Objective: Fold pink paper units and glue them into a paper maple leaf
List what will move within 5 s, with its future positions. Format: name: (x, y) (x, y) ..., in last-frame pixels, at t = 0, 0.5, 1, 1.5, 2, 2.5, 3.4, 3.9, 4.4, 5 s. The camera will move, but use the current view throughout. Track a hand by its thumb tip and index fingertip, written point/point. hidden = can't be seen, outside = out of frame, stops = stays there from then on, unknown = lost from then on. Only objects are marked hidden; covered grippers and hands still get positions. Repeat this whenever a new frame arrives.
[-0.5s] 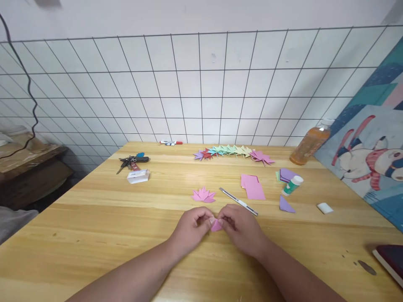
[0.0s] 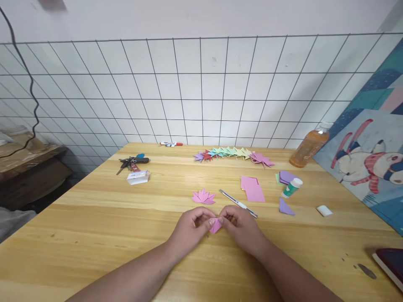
small folded pink paper unit: (215, 226) (214, 218) (215, 218) (217, 218) (217, 219) (214, 214) (213, 216) (214, 219) (215, 216) (217, 223)
left hand: (216, 220)/(216, 219) (214, 214)/(212, 212) (210, 215)/(210, 222) (218, 220)/(217, 230) (218, 219)/(216, 227) (215, 216)/(214, 218) (217, 218)/(215, 220) (214, 213)/(213, 221) (220, 226)/(219, 224) (217, 225)/(217, 229)
right hand: (220, 217)/(220, 225) (213, 225)/(215, 208) (219, 224)/(215, 215) (223, 222)/(218, 207) (223, 223)/(215, 206) (219, 224)/(215, 216) (218, 220)/(217, 214) (224, 228)/(212, 216) (218, 220)/(215, 220) (218, 219)/(214, 218)

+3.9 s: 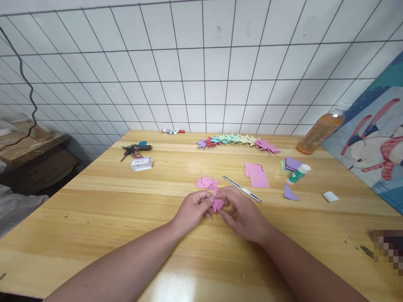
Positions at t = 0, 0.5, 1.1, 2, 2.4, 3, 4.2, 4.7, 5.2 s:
small folded pink paper unit: (217, 203) (219, 200) (220, 207) (220, 211) (220, 209) (220, 209) (218, 200) (220, 206) (221, 209)
left hand: (218, 198)/(217, 205) (224, 210)/(222, 208) (221, 209)/(220, 212) (219, 210)/(220, 216) (218, 208)/(219, 215) (219, 208)/(218, 216) (216, 199)/(220, 197) (218, 206)/(224, 207) (220, 208)/(225, 214)
right hand: (228, 212)/(215, 200) (222, 204)/(219, 204) (221, 203)/(218, 202) (220, 205)/(221, 209) (220, 205)/(219, 204) (220, 205)/(221, 206) (226, 201)/(224, 202) (223, 205)/(222, 207) (223, 210)/(223, 212)

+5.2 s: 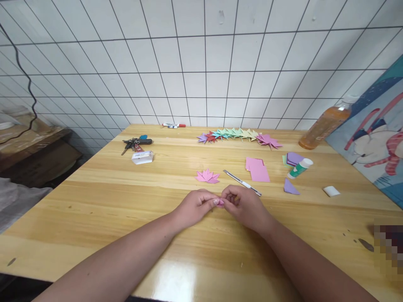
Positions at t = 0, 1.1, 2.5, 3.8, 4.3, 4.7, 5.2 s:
small folded pink paper unit: (220, 202) (217, 205) (215, 193) stops
left hand: (220, 201)/(225, 206) (217, 196)/(217, 208) (218, 194)/(218, 200) (219, 196)/(219, 192) (219, 197)/(222, 190) (217, 194)/(219, 187) (218, 194)/(220, 187)
right hand: (223, 203)/(223, 205) (218, 200)/(222, 202) (220, 196)/(221, 200) (222, 199)/(220, 197) (225, 197)/(220, 191) (224, 198)/(220, 191) (226, 195)/(224, 199)

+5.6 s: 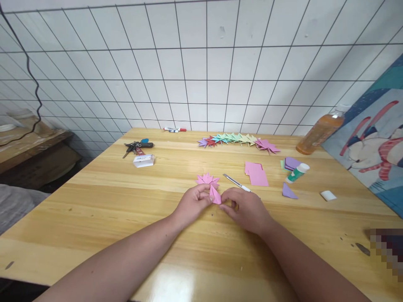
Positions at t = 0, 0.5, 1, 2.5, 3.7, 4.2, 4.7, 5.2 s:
left hand: (218, 198)/(219, 188) (219, 205)/(222, 192) (217, 204)/(223, 201) (221, 200)/(222, 193) (223, 202)/(223, 199) stops
right hand: (224, 206)/(222, 204) (224, 203)/(226, 204) (230, 202)/(226, 202) (221, 198)/(222, 188) (223, 197)/(220, 195) (222, 197)/(217, 195) (223, 196)/(218, 194) (224, 198)/(218, 198)

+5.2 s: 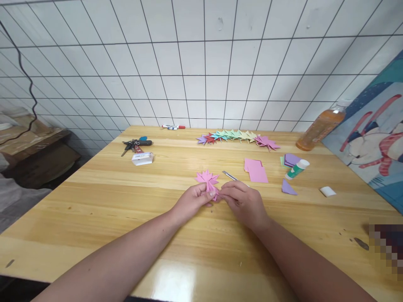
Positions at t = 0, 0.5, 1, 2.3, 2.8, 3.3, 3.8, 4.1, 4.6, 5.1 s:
small folded pink paper unit: (212, 191) (213, 194) (210, 191) (214, 194) (216, 193) (218, 196) (216, 192) (217, 192) (218, 200) (216, 202)
left hand: (217, 192)/(220, 194) (216, 191)/(219, 195) (219, 197)/(223, 187) (222, 200)/(218, 185) (220, 198)/(217, 195) (220, 198)/(219, 200) (219, 196)/(218, 194) (219, 197)/(216, 201) (218, 198)/(219, 205) (218, 199)/(217, 205)
right hand: (224, 195)/(217, 195) (222, 198)/(215, 194) (222, 196)/(216, 194) (218, 195)/(220, 198) (220, 194)/(219, 188) (224, 187)/(226, 193) (216, 198)/(222, 198) (220, 196)/(220, 189) (219, 197)/(221, 200) (220, 195)/(220, 196)

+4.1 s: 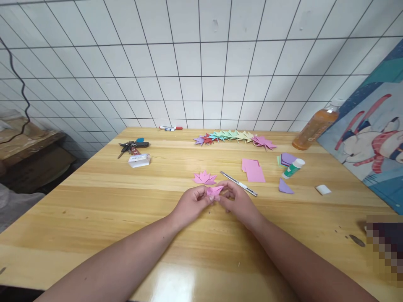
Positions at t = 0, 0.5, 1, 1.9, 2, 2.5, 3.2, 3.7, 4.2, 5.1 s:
small folded pink paper unit: (215, 192) (215, 200) (214, 202) (214, 195) (213, 197) (217, 198) (214, 197) (217, 194) (216, 190) (213, 195)
left hand: (217, 197)/(214, 202) (216, 198)/(217, 205) (215, 199)/(215, 206) (215, 196)/(216, 203) (215, 196)/(215, 205) (216, 196)/(218, 205) (216, 195)/(217, 202) (215, 196)/(215, 194) (207, 189)/(213, 203) (213, 194)/(213, 197)
right hand: (218, 196)/(217, 189) (216, 198)/(219, 200) (218, 195)/(217, 196) (218, 192)/(220, 197) (217, 192)/(218, 195) (217, 192)/(224, 197) (216, 195)/(217, 198) (218, 194)/(213, 193) (231, 195)/(219, 193) (218, 197)/(218, 200)

